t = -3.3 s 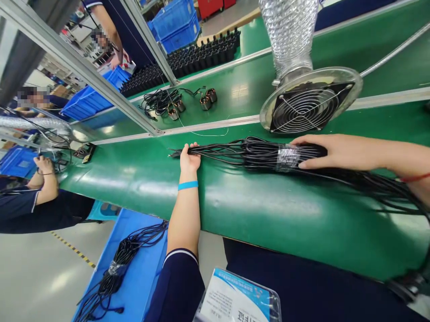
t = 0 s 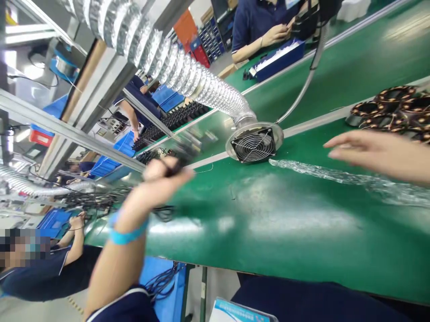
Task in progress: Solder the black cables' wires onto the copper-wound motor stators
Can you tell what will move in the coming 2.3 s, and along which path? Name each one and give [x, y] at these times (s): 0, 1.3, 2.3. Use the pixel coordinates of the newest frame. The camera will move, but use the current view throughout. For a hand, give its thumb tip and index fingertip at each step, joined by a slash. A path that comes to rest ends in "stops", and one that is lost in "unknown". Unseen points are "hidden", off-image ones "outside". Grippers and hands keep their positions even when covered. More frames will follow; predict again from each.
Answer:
bundle of black cables: [165, 179] [219, 211] [219, 211]
clear plastic wrap: [343, 177] [287, 188] [192, 147]
left hand: [194, 173]/[188, 179] [283, 182]/[282, 184] [218, 159]/[214, 160]

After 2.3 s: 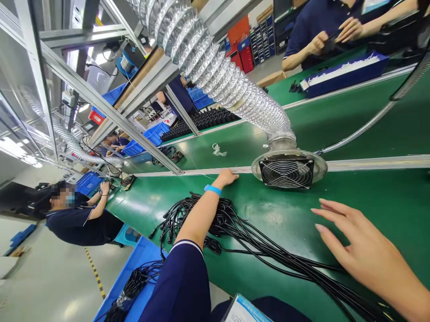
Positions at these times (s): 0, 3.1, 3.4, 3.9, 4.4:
thin solder wire: [222, 188] [222, 188] [222, 188] [222, 188] [229, 192]
left hand: [239, 171]/[234, 170] [290, 258]/[292, 254] [279, 260]/[283, 249] [293, 242]/[294, 243] [294, 229]/[294, 235]

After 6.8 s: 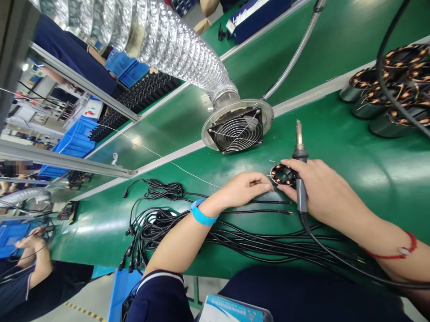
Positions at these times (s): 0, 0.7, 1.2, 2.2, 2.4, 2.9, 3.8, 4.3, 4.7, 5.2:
soldering iron: [300, 173] [295, 176] [322, 170] [324, 183] [320, 185] [354, 189] [334, 214] [337, 216] [339, 206] [315, 184]
thin solder wire: [178, 166] [183, 157] [184, 170] [177, 169] [181, 160] [176, 169] [189, 170] [192, 169] [191, 169] [187, 169]
left hand: [275, 186]/[270, 190] [265, 165]/[266, 167] [270, 205]/[268, 200] [286, 191]/[274, 205] [291, 193]/[278, 206] [268, 175]/[264, 180] stops
right hand: [280, 184]/[280, 163] [282, 185]/[275, 169] [306, 178]/[292, 155] [287, 188]/[293, 163] [287, 190]/[290, 165] [325, 190]/[326, 168] [307, 213]/[317, 208] [309, 211]/[317, 207] [307, 204]/[310, 190] [286, 182]/[284, 158]

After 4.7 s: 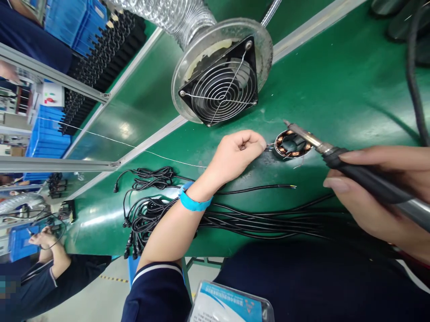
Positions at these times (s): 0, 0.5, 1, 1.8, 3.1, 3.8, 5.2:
soldering iron: [363, 175] [330, 149] [309, 146] [317, 145] hidden [384, 207] [343, 165]
thin solder wire: [155, 154] [153, 155] [147, 159] [148, 162] [151, 171] [153, 169] [153, 168]
single black power cable: [155, 179] [152, 180] [146, 185] [144, 189] [156, 183] [159, 182] [159, 182]
left hand: [265, 144]/[261, 151] [266, 144]/[262, 151] [263, 147]/[261, 150] [269, 149]/[263, 153] [278, 161]/[270, 164] stops
right hand: [316, 177]/[320, 158] [288, 152]/[286, 118] [277, 153]/[274, 127] [277, 152]/[284, 118] unknown

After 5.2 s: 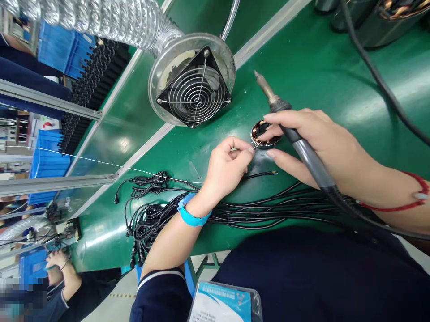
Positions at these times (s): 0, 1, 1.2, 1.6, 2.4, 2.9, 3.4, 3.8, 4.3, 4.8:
soldering iron: [301, 145] [295, 142] [298, 143] [286, 139] [339, 179] [330, 180] [330, 139] [291, 134] [283, 134] [283, 139]
copper-wound motor stator: [266, 134] [264, 135] [263, 134] [262, 133] [265, 133] [265, 133] [265, 133] [262, 133] [262, 134] [267, 146]
thin solder wire: [141, 171] [150, 163] [149, 166] [149, 167] [153, 169] [153, 169] [149, 168] [148, 164] [142, 166] [139, 169]
left hand: [254, 149]/[247, 152] [251, 152]/[259, 155] [243, 151]/[250, 156] [244, 150]/[246, 152] [248, 155]/[249, 156] [248, 155]/[249, 154] [249, 154]/[249, 154] [250, 151]/[250, 153] [254, 153]/[246, 156] [260, 147]/[249, 150]
right hand: [269, 149]/[259, 120] [263, 145]/[252, 120] [273, 148]/[251, 127] [261, 139]/[246, 119] [329, 190]/[319, 171] [311, 188]/[304, 182] [294, 146]/[276, 116] [268, 139]/[250, 126] [264, 144]/[246, 122] [264, 152]/[247, 132]

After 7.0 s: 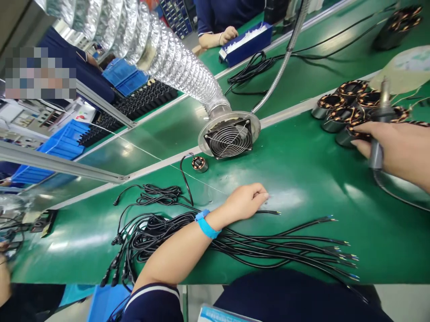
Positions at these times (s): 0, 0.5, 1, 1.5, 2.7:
soldering iron: hidden [310, 183] [278, 187] [280, 186] [317, 187]
copper-wound motor stator: hidden [269, 186] [267, 193] [269, 189] [278, 180]
single black power cable: [263, 212] [263, 212] [263, 212] [263, 212] [265, 199]
left hand: [267, 195]/[262, 201] [251, 176]/[249, 181] [259, 181]/[258, 187] [255, 191]/[250, 194] [270, 203]/[259, 203]

